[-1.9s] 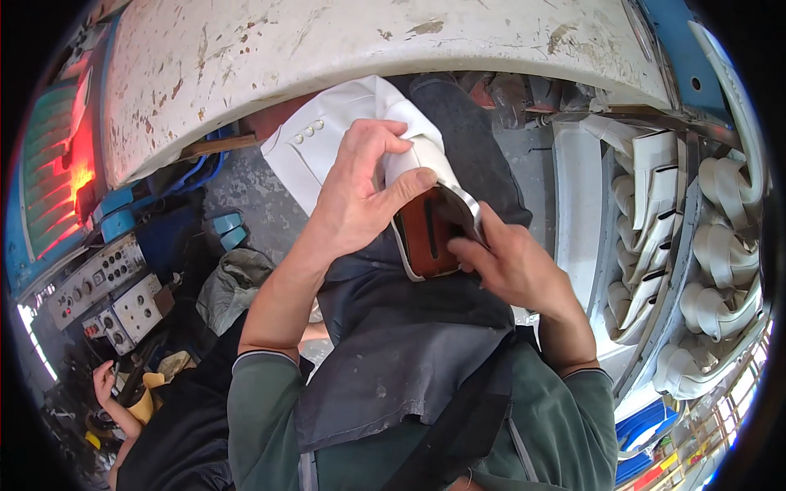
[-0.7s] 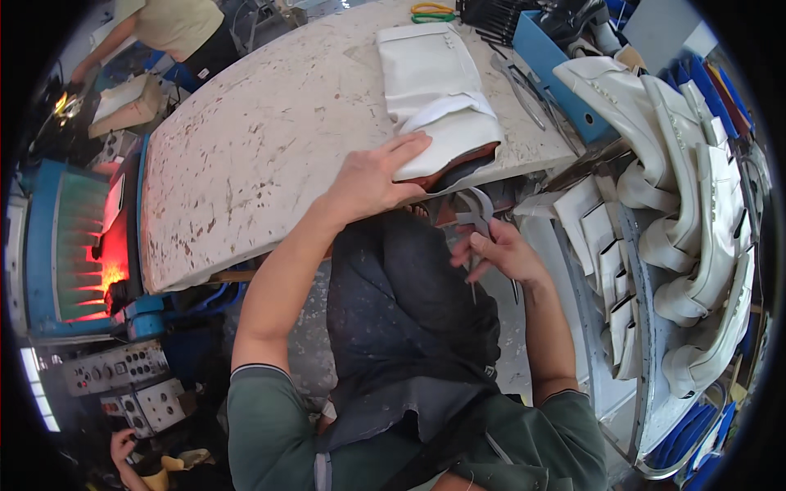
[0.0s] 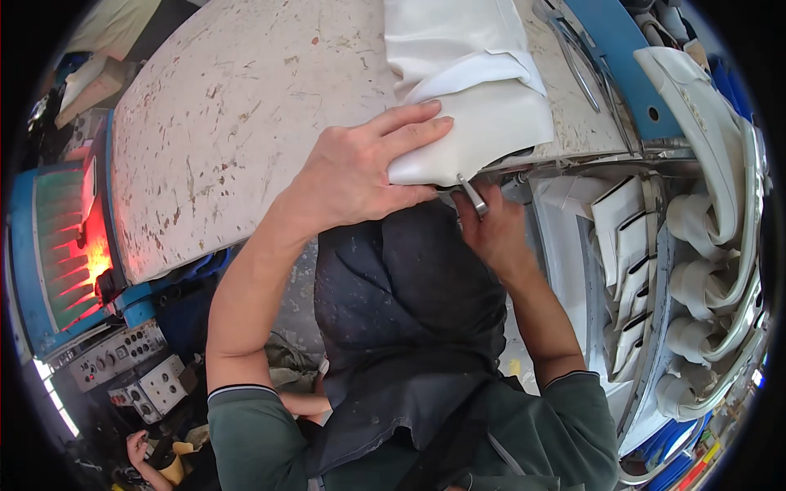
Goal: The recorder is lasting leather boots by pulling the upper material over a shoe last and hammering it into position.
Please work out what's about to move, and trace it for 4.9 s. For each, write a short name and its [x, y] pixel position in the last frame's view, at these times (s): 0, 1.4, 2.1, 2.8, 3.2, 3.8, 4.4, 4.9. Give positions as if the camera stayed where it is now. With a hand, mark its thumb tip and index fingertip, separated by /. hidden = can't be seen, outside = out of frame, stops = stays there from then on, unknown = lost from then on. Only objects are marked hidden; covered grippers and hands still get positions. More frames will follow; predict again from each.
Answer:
white leather boot with black toe cap: [464, 92] [469, 53] [459, 61] [387, 31] [372, 88] [378, 92] [392, 90] [404, 86]
metal lasting pliers: [474, 203] [510, 145] [522, 169] [557, 144] [497, 226] [459, 212] [500, 202] [515, 206]
left hand: [422, 192]/[445, 125] [451, 142]/[441, 90] [417, 163]/[423, 96] [267, 90]/[367, 66] [393, 174]/[375, 114] [392, 171]/[388, 120] [414, 170]/[392, 121] [448, 159]/[454, 96]
right hand: [447, 201]/[470, 182] [510, 163]/[494, 171] [498, 163]/[475, 167] [518, 166]/[545, 123] [490, 230]/[481, 215] [442, 239]/[453, 232] [480, 222]/[486, 204] [489, 213]/[485, 199]

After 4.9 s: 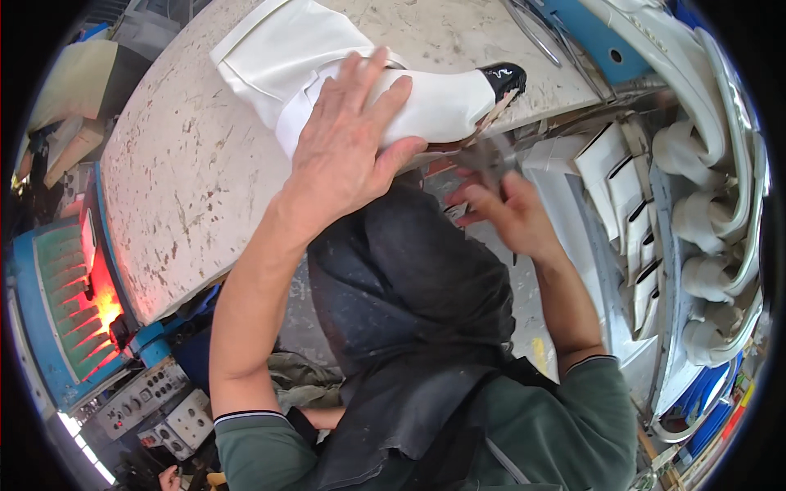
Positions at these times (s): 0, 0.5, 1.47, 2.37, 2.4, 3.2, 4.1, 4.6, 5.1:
white leather boot with black toe cap: [356, 80] [370, 73] [345, 68] [337, 90] [335, 93] [375, 267] [373, 268] [374, 264] [361, 254]
metal lasting pliers: [494, 174] [482, 167] [493, 127] [527, 76] [528, 76] [424, 327] [428, 315] [433, 302] [384, 327]
left hand: [413, 140]/[405, 78] [420, 142]/[409, 80] [429, 129]/[425, 67] [348, 197]/[334, 108] [343, 202]/[324, 111] [357, 305]/[380, 259] [379, 313]/[369, 260] [350, 286]/[370, 258] [329, 280]/[360, 266]
right hand: [468, 186]/[463, 175] [459, 183]/[473, 160] [527, 160]/[488, 169] [505, 84]/[504, 62] [502, 97]/[498, 70] [416, 347]/[419, 341] [424, 343]/[429, 334] [421, 330]/[423, 312] [391, 350]/[409, 333]

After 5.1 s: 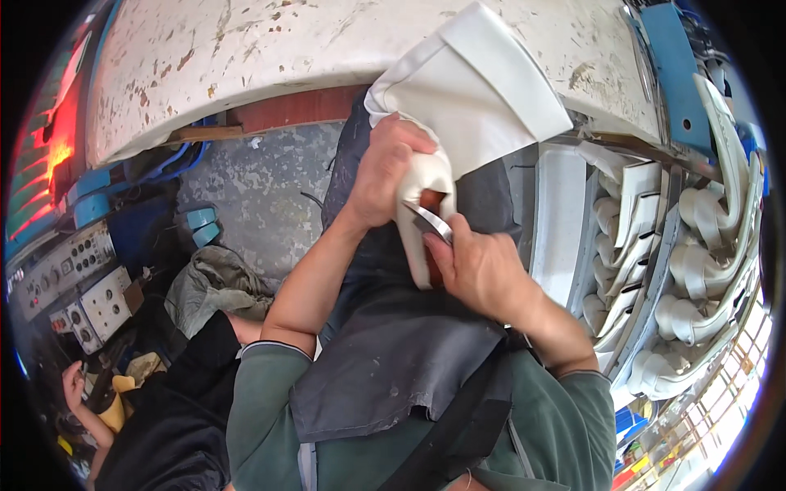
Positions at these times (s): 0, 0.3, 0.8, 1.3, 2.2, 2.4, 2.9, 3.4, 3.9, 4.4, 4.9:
white leather boot with black toe cap: [445, 137] [439, 140] [450, 131] [457, 143] [446, 142] [451, 137] [447, 137] [327, 162] [525, 231] [477, 174] [467, 185]
metal lasting pliers: [434, 226] [461, 220] [445, 209] [457, 211] [515, 240] [492, 226] [513, 213] [577, 157] [674, 229] [584, 140] [583, 167]
left hand: [398, 147]/[427, 151] [390, 155]/[419, 159] [419, 149]/[437, 155] [425, 143]/[444, 153] [413, 142]/[439, 146] [413, 140]/[437, 141] [404, 141]/[424, 143] [403, 279]/[430, 234] [542, 292]/[538, 144] [504, 221]/[495, 127] [500, 227]/[479, 126]
right hand: [437, 254]/[457, 242] [464, 220]/[463, 255] [452, 221]/[483, 217] [460, 232]/[481, 227] [460, 251]/[483, 248] [462, 248]/[485, 247] [452, 224]/[479, 225] [621, 150]/[588, 154] [739, 315]/[753, 291] [649, 131]/[625, 130] [585, 218]/[606, 211]

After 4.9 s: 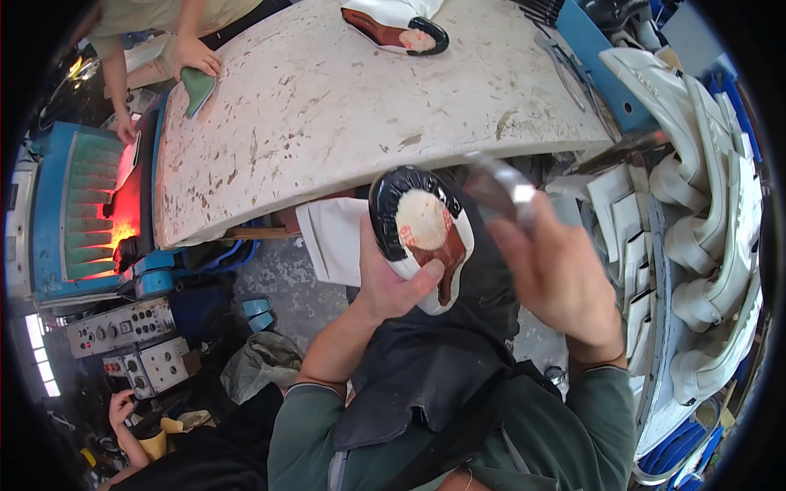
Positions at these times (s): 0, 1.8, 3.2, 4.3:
white leather boot with black toe cap: [403, 239] [554, 317] hidden hidden
metal lasting pliers: [510, 199] [496, 69] [496, 69] hidden
white leather boot with black toe cap: [395, 20] [395, 20] [395, 20] [294, 129]
left hand: [434, 262]/[404, 200] [518, 321]/[542, 346] [538, 250]/[544, 237] [165, 200]/[165, 145]
right hand: [474, 233]/[502, 223] [580, 325]/[598, 302] [555, 325]/[566, 318] [477, 158]/[452, 138]

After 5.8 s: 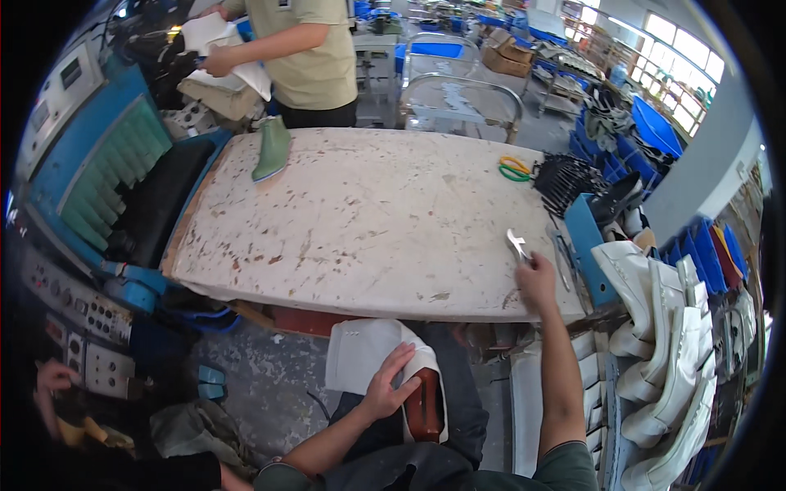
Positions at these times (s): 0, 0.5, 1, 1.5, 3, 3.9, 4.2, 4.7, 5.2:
metal lasting pliers: [523, 252] [485, 380] [450, 390] [437, 400] [489, 338] [475, 337] [484, 329] [509, 335] [527, 342]
white leather boot with black toe cap: [393, 368] [397, 372] [399, 369] [401, 370] [499, 261] [497, 274] [499, 271] [500, 267] [498, 260]
left hand: [417, 381]/[413, 353] [424, 384]/[417, 353] [422, 384]/[417, 354] [415, 391]/[413, 364] [451, 317]/[475, 286] [481, 315]/[478, 289] [486, 310]/[485, 283] [494, 309]/[493, 281] [500, 295]/[492, 272]
right hand: [522, 266]/[532, 254] [483, 381]/[475, 389] [440, 402]/[449, 399] [432, 414]/[444, 408] [481, 344]/[469, 337] [461, 344]/[467, 339] [468, 343]/[477, 336] [493, 345]/[491, 341] [532, 333]/[515, 337]

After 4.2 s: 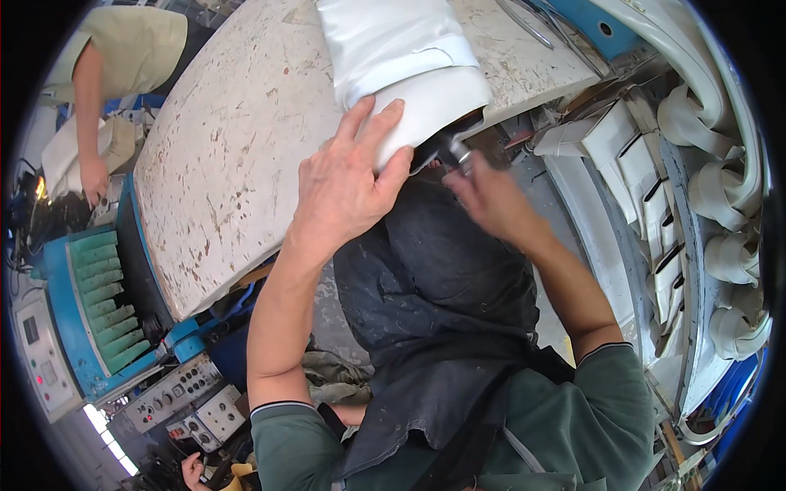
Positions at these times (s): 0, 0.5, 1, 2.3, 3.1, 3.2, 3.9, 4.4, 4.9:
metal lasting pliers: [457, 155] [490, 156] [519, 163] [436, 124] [553, 71] [559, 90] [485, 164] [449, 180] [479, 159]
white leather boot with black toe cap: [405, 76] [404, 67] [395, 59] [360, 66] [331, 83] [334, 88] [345, 88] [360, 85] [363, 80]
left hand: [413, 151]/[392, 109] [425, 141]/[402, 98] [421, 114]/[392, 86] [382, 152]/[364, 102] [349, 139]/[341, 137] [354, 143]/[325, 127] [393, 153]/[376, 100] [391, 151]/[369, 105] [402, 143]/[380, 103]
right hand: [444, 187]/[455, 166] [472, 182]/[469, 172] [517, 145]/[498, 156] [438, 131]/[427, 161] [498, 82]/[508, 61] [506, 92]/[507, 80] [459, 184]/[457, 177] [434, 196]/[448, 191] [461, 175]/[472, 166]

